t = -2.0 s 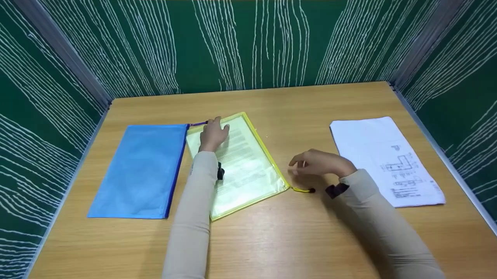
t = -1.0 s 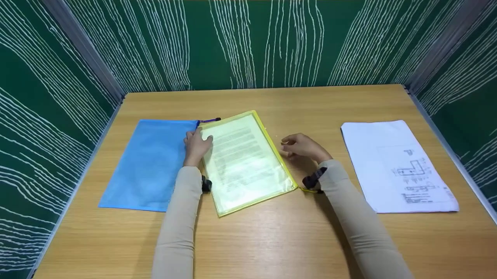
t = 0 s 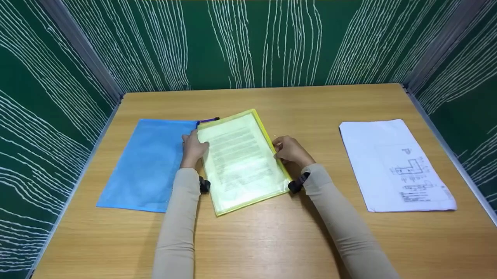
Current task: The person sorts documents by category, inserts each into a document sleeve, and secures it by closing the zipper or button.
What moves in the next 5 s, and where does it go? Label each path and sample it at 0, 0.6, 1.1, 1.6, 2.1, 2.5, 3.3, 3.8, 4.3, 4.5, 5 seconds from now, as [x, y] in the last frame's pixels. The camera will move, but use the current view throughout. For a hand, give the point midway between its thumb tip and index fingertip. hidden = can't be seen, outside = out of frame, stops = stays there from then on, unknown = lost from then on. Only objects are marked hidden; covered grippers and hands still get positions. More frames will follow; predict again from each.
yellow zippered document sleeve: [242, 161] [242, 160] [242, 159] [242, 158] [247, 156] [255, 155] [275, 152] [291, 152] [303, 154] [307, 155] [310, 156]
left hand: [213, 133] [211, 136] [206, 142] [208, 145] [218, 135] [227, 131] [248, 126] [262, 127] [273, 133] [276, 134] [280, 142]
right hand: [282, 148] [284, 151] [283, 151] [284, 151] [289, 151] [297, 149] [320, 148] [336, 148] [348, 150] [350, 151] [353, 152]

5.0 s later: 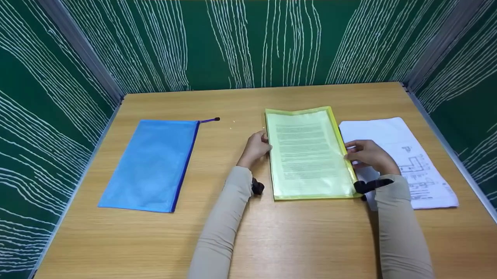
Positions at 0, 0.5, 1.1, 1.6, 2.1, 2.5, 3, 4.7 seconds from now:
white papers with technical drawing: [399, 162] [399, 162] [399, 162] [399, 162] [399, 162] [399, 162] [389, 166] hidden
left hand: [280, 142] [280, 140] [263, 131] [228, 129] [206, 134] [199, 139] [200, 141] [210, 139]
right hand: [353, 151] [353, 152] [369, 135] [400, 135] [415, 141] [417, 146] [416, 150] unknown

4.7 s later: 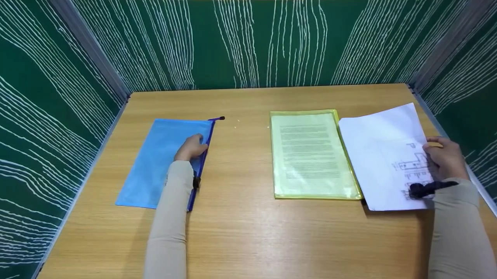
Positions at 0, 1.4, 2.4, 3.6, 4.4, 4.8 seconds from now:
blue zippered document sleeve: [165, 164] [195, 162] [211, 163] [218, 163] stops
white papers with technical drawing: hidden [361, 151] [329, 146] [299, 146] [290, 158] [291, 160]
left hand: [215, 138] [244, 136] [254, 135] [260, 133] stops

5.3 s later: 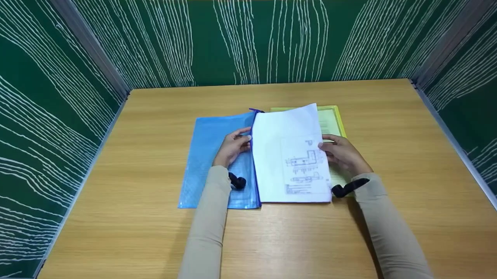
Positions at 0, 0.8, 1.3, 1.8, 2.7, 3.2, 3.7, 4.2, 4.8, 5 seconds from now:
white papers with technical drawing: [290, 156] [289, 155] [288, 156] [287, 155] [282, 156] [279, 156] [277, 156] [274, 157] stops
right hand: [328, 140] [324, 139] [320, 141] [317, 142] [306, 143] [299, 142] [294, 141] [292, 143] [288, 144] [286, 144]

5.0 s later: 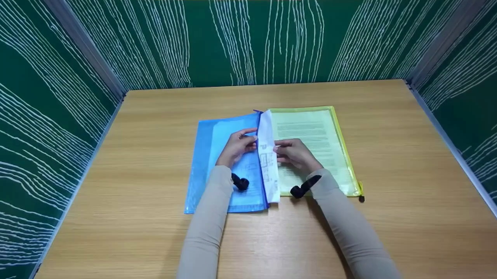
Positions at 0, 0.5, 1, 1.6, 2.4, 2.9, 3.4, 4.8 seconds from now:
right hand: [283, 145] [279, 146] [275, 146] [271, 148] [269, 150] [268, 151] [272, 149] [284, 120]

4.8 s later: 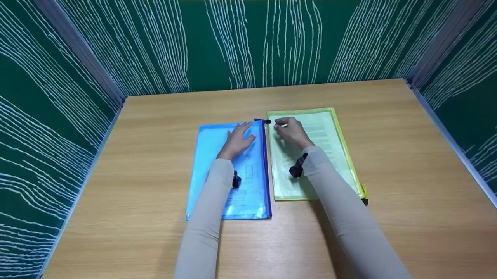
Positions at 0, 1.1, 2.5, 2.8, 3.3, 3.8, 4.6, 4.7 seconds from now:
right hand: [284, 122] [276, 121] [288, 119] [288, 122] [289, 128] [287, 133] stops

